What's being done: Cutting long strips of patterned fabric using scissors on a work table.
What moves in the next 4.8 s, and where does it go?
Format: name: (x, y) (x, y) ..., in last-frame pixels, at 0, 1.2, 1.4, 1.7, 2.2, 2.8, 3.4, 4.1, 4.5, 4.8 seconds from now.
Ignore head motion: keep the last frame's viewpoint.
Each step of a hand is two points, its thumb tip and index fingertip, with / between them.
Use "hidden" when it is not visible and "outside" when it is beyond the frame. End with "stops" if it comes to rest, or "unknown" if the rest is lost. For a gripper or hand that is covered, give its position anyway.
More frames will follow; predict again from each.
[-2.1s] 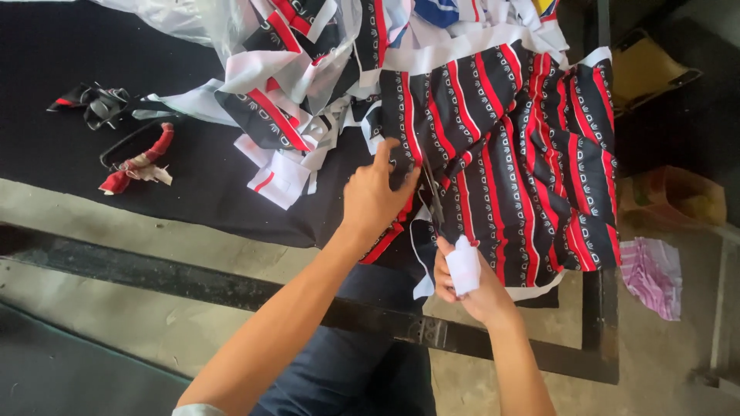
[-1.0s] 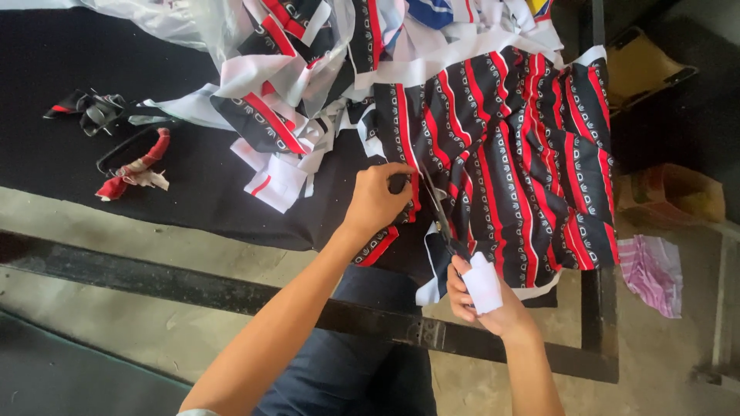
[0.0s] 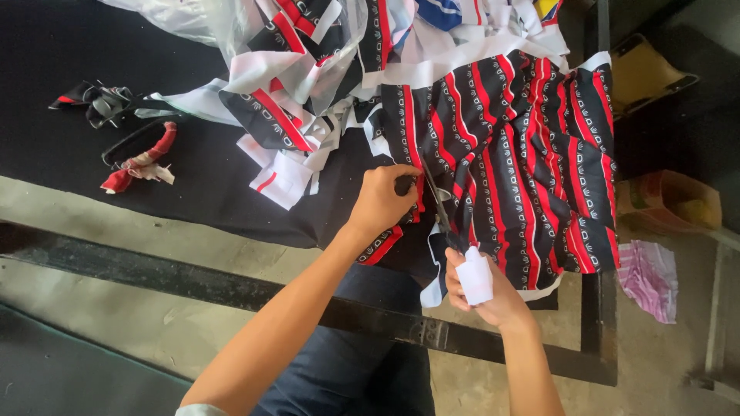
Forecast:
left hand: (411, 186)/(419, 172) (410, 192)/(418, 177) (411, 194)/(419, 179) (409, 192)/(419, 179) (409, 192)/(418, 179) (410, 195)/(419, 182) (417, 169)/(395, 156) (413, 180)/(410, 159) (403, 183)/(419, 178) (401, 184)/(421, 178)
right hand: (483, 259)/(462, 271) (454, 243)/(455, 278) (454, 243)/(451, 277) (449, 242)/(449, 276) (454, 238)/(449, 269) (448, 247)/(446, 269) (468, 270)/(471, 301) (477, 262)/(464, 285) (479, 251)/(462, 276) (476, 249)/(460, 274)

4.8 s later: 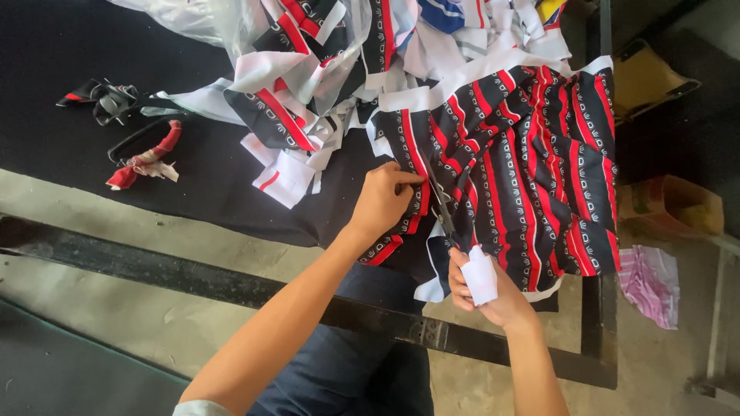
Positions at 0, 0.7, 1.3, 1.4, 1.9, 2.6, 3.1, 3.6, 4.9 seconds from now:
left hand: (404, 183)/(423, 177) (403, 183)/(421, 178) (403, 184)/(421, 181) (403, 184)/(421, 181) (405, 185)/(422, 182) (423, 192)/(422, 185) (421, 194)/(421, 185) (421, 196)/(421, 187) (424, 210)/(415, 167)
right hand: (478, 249)/(462, 274) (476, 254)/(465, 271) (463, 263)/(462, 275) (461, 265)/(464, 277) (465, 255)/(460, 268) (484, 263)/(476, 276) (471, 254)/(472, 271) (467, 266)/(473, 269) (481, 245)/(483, 265)

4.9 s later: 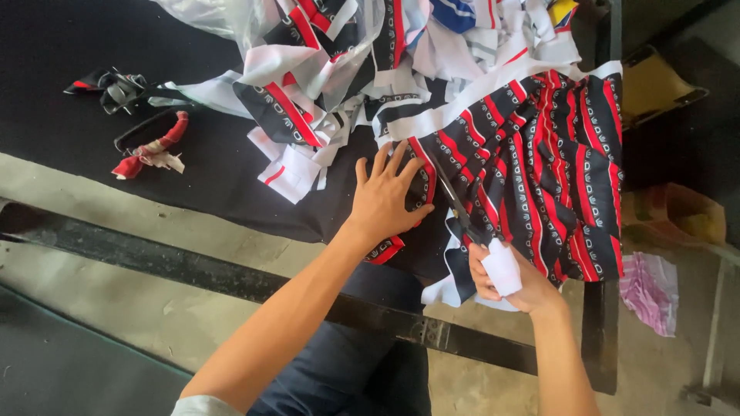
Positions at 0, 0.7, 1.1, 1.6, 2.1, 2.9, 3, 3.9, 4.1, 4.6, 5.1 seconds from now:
black tailor scissors with white-wrapped handle: (461, 214) (464, 212) (465, 213) (463, 210) (459, 206) (454, 201) (454, 202) (450, 199) (451, 197) (459, 203) (465, 211)
left hand: (429, 210)/(420, 167) (429, 210)/(424, 174) (430, 209)/(426, 172) (429, 209)/(426, 174) (430, 209)/(427, 177) (431, 211)/(427, 178) (431, 211)/(428, 178) (430, 213)/(427, 181) (430, 213)/(427, 182) (434, 195)/(414, 168) (423, 168)/(416, 165)
right hand: (485, 247)/(486, 267) (506, 258)/(497, 265) (506, 263)/(496, 264) (499, 260)/(491, 259) (486, 257)/(484, 261) (489, 253)/(477, 250) (487, 252)/(476, 252) (470, 243)/(469, 253) (466, 239)/(464, 249) (484, 244)/(487, 257) (489, 265)/(492, 277)

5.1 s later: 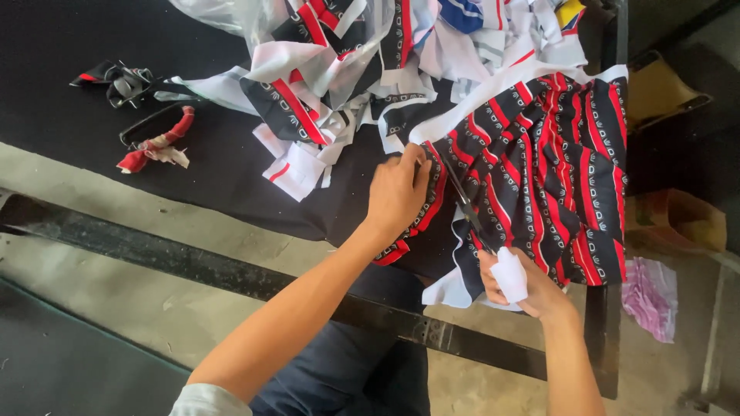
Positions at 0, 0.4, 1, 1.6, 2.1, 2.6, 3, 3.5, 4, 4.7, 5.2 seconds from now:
black tailor scissors with white-wrapped handle: (468, 211) (467, 212) (460, 205) (462, 202) (462, 201) (459, 198) (457, 198) (454, 193) (450, 191) (445, 182) (443, 179)
left hand: (427, 168)/(420, 164) (419, 165)/(416, 146) (414, 167)/(416, 146) (411, 166)/(409, 135) (409, 168)/(403, 134) (410, 169)/(403, 136) stops
right hand: (492, 266)/(494, 278) (496, 256)/(497, 275) (483, 231)/(483, 256) (498, 229)/(488, 249) (510, 235)/(489, 246) (501, 235)/(485, 244) (478, 233)/(479, 245) (470, 228)/(473, 246) (476, 222)/(467, 237) (473, 218)/(451, 226) (469, 214)/(450, 221)

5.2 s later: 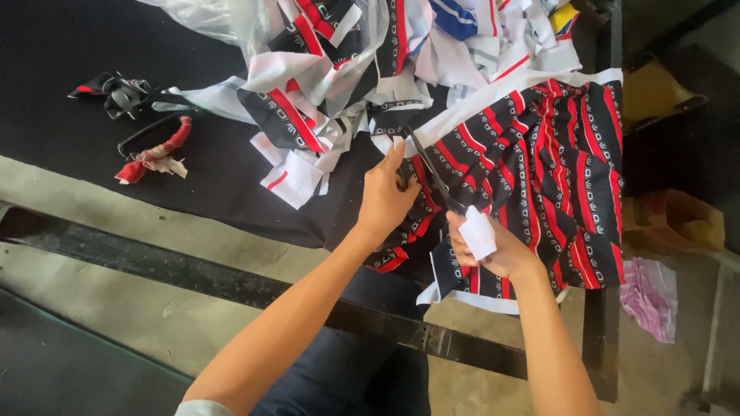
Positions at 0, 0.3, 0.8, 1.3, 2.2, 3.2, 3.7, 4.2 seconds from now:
black tailor scissors with white-wrapped handle: (442, 186) (441, 187) (444, 194) (514, 193) (511, 193) (497, 194) (495, 195) (527, 188)
black and red striped fabric panel: (534, 185) (535, 186) (531, 186) (531, 186) (531, 186) (516, 186) (520, 191) (497, 146)
narrow black and red fabric strip: (419, 214) (418, 215) (416, 216) (386, 217) (388, 262) hidden hidden hidden
left hand: (408, 183)/(400, 146) (409, 183)/(402, 146) (401, 174)/(393, 141) (410, 238)/(397, 164) (401, 254)/(405, 256) (434, 105)/(425, 83) (448, 96)/(446, 92) outside
right hand: (468, 221)/(449, 228) (467, 222)/(452, 232) (479, 222)/(473, 243) (541, 215)/(524, 244) (532, 216)/(520, 246) (515, 230)/(503, 255) (510, 231)/(499, 255) (540, 238)/(516, 259)

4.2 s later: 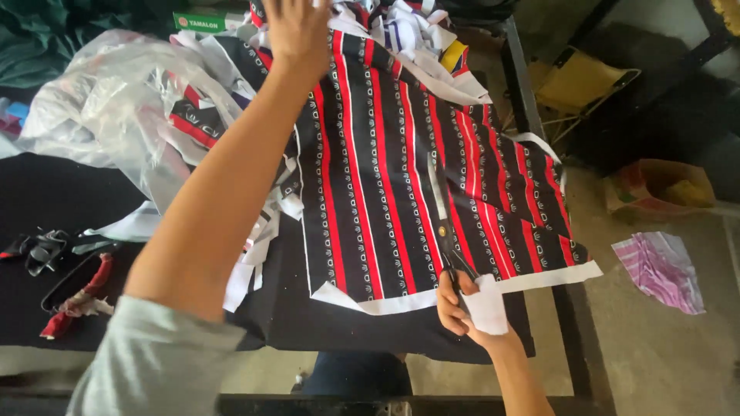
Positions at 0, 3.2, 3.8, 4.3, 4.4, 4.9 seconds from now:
black tailor scissors with white-wrapped handle: (443, 232) (362, 398) stops
black and red striped fabric panel: (425, 185) (406, 211) stops
left hand: (316, 51)/outside (322, 337)/(315, 340) (324, 336)/(323, 331) (333, 339)/(330, 339) stops
right hand: (466, 282)/(456, 306) outside outside outside outside outside

